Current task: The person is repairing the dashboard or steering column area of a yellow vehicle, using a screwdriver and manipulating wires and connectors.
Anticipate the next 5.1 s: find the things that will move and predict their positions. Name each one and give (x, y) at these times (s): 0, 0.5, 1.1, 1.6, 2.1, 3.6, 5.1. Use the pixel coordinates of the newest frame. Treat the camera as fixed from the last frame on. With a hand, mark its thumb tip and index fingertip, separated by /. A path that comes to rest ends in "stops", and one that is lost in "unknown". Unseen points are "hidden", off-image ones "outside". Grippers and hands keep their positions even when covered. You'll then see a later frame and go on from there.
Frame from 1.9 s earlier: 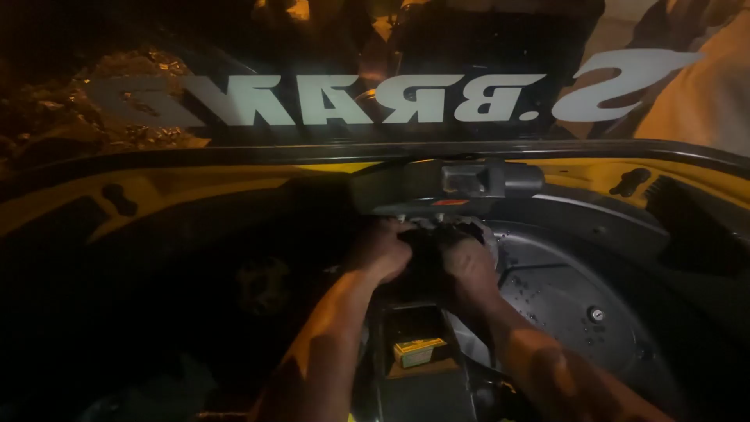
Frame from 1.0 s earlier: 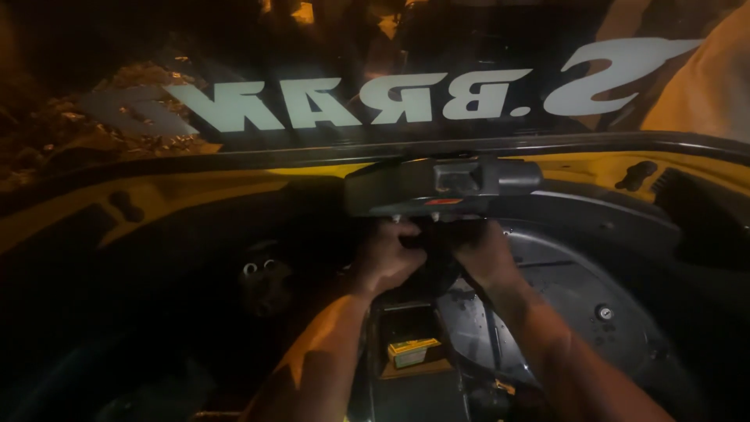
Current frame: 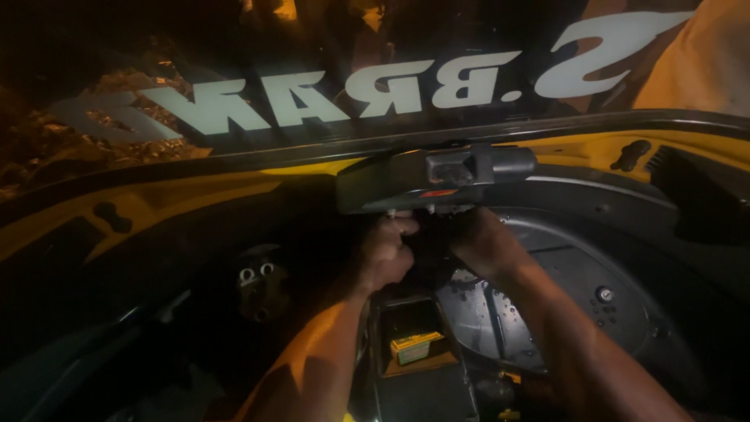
round black lamp housing with metal socket: (429, 252) (433, 251) (432, 252) (429, 250) (430, 250) (437, 246) (446, 247)
left hand: (403, 250)/(408, 236) (407, 253)/(417, 236) (399, 250)/(412, 228) (405, 251)/(415, 232) (404, 251)/(416, 225) (407, 244)/(407, 218) (439, 230)/(434, 214)
right hand: (450, 240)/(441, 224) (449, 234)/(446, 242) (463, 239)/(447, 237) (449, 237)/(444, 246) (441, 238)/(435, 220) (494, 219)/(471, 208) (468, 233)/(470, 243)

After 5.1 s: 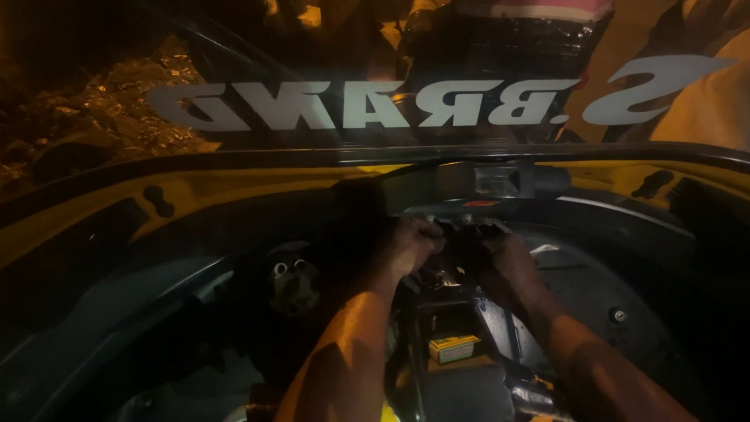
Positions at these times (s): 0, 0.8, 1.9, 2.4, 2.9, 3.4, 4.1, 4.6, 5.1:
red-handled screwdriver: hidden hidden hidden hidden hidden (559, 211) (539, 211) (543, 218) (530, 208)
round black lamp housing with metal socket: (446, 263) (445, 262) (463, 292) (443, 264) (462, 255) (468, 261) (468, 262) (471, 263) (478, 262)
left hand: (441, 245)/(437, 229) (429, 243)/(433, 227) (443, 284)/(449, 272) (427, 262)/(433, 257) (452, 243)/(461, 225) (485, 239)/(490, 229) (472, 235)/(479, 239) (491, 239)/(496, 231) (508, 241)/(506, 231)

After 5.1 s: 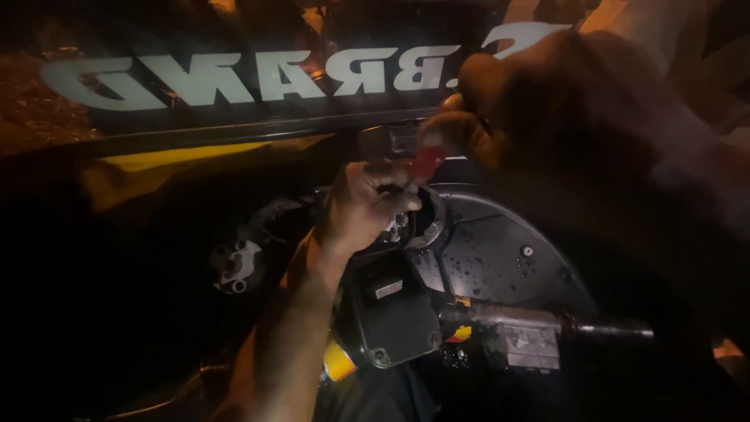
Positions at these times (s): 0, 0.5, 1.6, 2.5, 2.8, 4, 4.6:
red-handled screwdriver: (423, 168) (422, 168) (432, 176) (436, 173) (435, 169) (387, 162) (333, 167)
round black lamp housing with metal socket: (395, 225) (398, 224) (392, 233) (385, 238) stops
left hand: (418, 202)/(416, 194) (414, 198)/(416, 189) (423, 209)/(424, 196) (425, 207)/(427, 204) (423, 204)/(426, 200) (397, 177)/(393, 173) (366, 170)/(358, 163)
right hand: (449, 149)/(479, 111) (457, 145)/(453, 104) (452, 163)/(445, 150) (467, 157)/(458, 131) (447, 144)/(453, 122) (492, 181)/(491, 183) (417, 223)/(416, 217)

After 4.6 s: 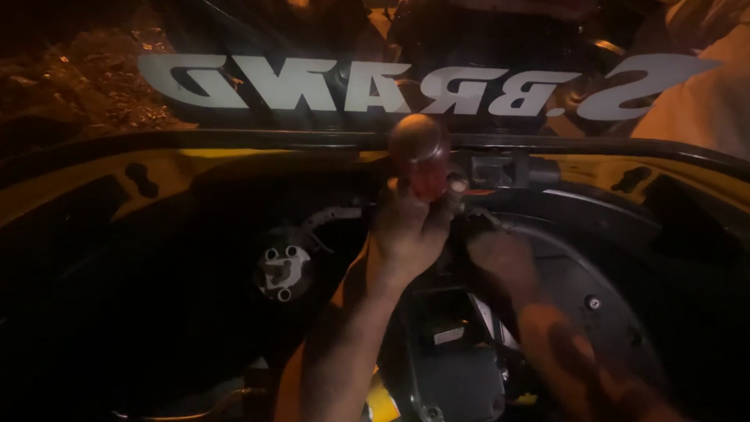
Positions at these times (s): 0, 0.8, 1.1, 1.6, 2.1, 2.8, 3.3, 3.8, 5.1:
red-handled screwdriver: (427, 182) (429, 203) (432, 199) (437, 204) (440, 209) (473, 226) (468, 247) (441, 247) (442, 280)
round black lamp housing with metal socket: (445, 256) (453, 259) (456, 258) (450, 258) (452, 256) (456, 259) (450, 261) (431, 261) (436, 263)
left hand: (461, 189)/(454, 181) (457, 198)/(449, 174) (458, 201)/(446, 176) (461, 203)/(443, 187) (444, 223)/(432, 209) (453, 234)/(455, 228) (436, 242)/(433, 228) (417, 248)/(417, 229) (408, 264)/(420, 253)
right hand: (478, 245)/(478, 239) (467, 239)/(464, 235) (468, 236)/(467, 235) (460, 245)/(460, 238) (469, 230)/(465, 230) (480, 227)/(464, 227) (482, 232)/(471, 230) (489, 232)/(475, 232) (436, 277)/(440, 244)

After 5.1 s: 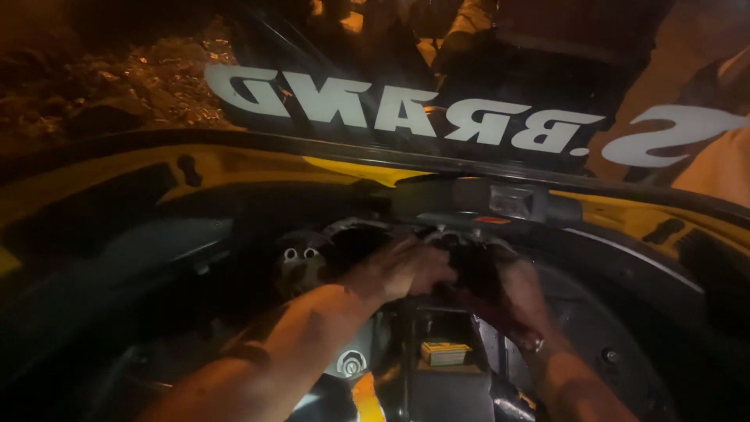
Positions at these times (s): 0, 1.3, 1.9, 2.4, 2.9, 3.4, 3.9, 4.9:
red-handled screwdriver: (462, 298) (473, 259) (477, 258) (476, 261) (449, 295) (448, 295) (449, 294) (429, 283)
left hand: (430, 278)/(443, 269) (465, 269)/(473, 256) (465, 273)/(473, 257) (469, 268)/(464, 258) (427, 283)/(446, 258) (420, 280)/(432, 268) (422, 277)/(437, 261) (400, 273)/(404, 273)
right hand: (456, 290)/(463, 259) (501, 268)/(493, 262) (501, 267)/(500, 263) (547, 255)/(528, 249) (487, 263)/(482, 254) (473, 261)/(466, 255) (484, 251)/(493, 252) (476, 254)/(481, 244)

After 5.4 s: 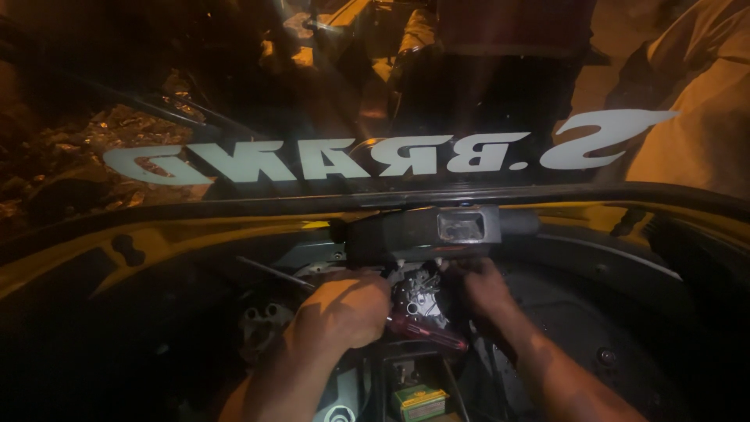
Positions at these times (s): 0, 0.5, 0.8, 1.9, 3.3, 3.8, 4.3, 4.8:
red-handled screwdriver: (395, 321) (394, 318) (397, 320) (398, 320) (508, 286) (500, 286) stops
round black lamp housing with metal socket: (420, 300) (420, 299) (421, 300) (421, 300) (451, 313) (450, 318) stops
left hand: (361, 316)/(367, 314) (364, 311)/(371, 309) (364, 311)/(370, 309) (369, 311)/(373, 312) (474, 288)/(485, 281) (476, 281)/(480, 275) (474, 276)/(482, 267) (479, 278)/(485, 278)
right hand: (458, 268)/(463, 264) (461, 277)/(456, 271) (444, 273)/(442, 265) (467, 289)/(452, 269) (555, 257)/(546, 207) (518, 270)/(534, 223) (529, 256)/(531, 211) (510, 266)/(527, 214)

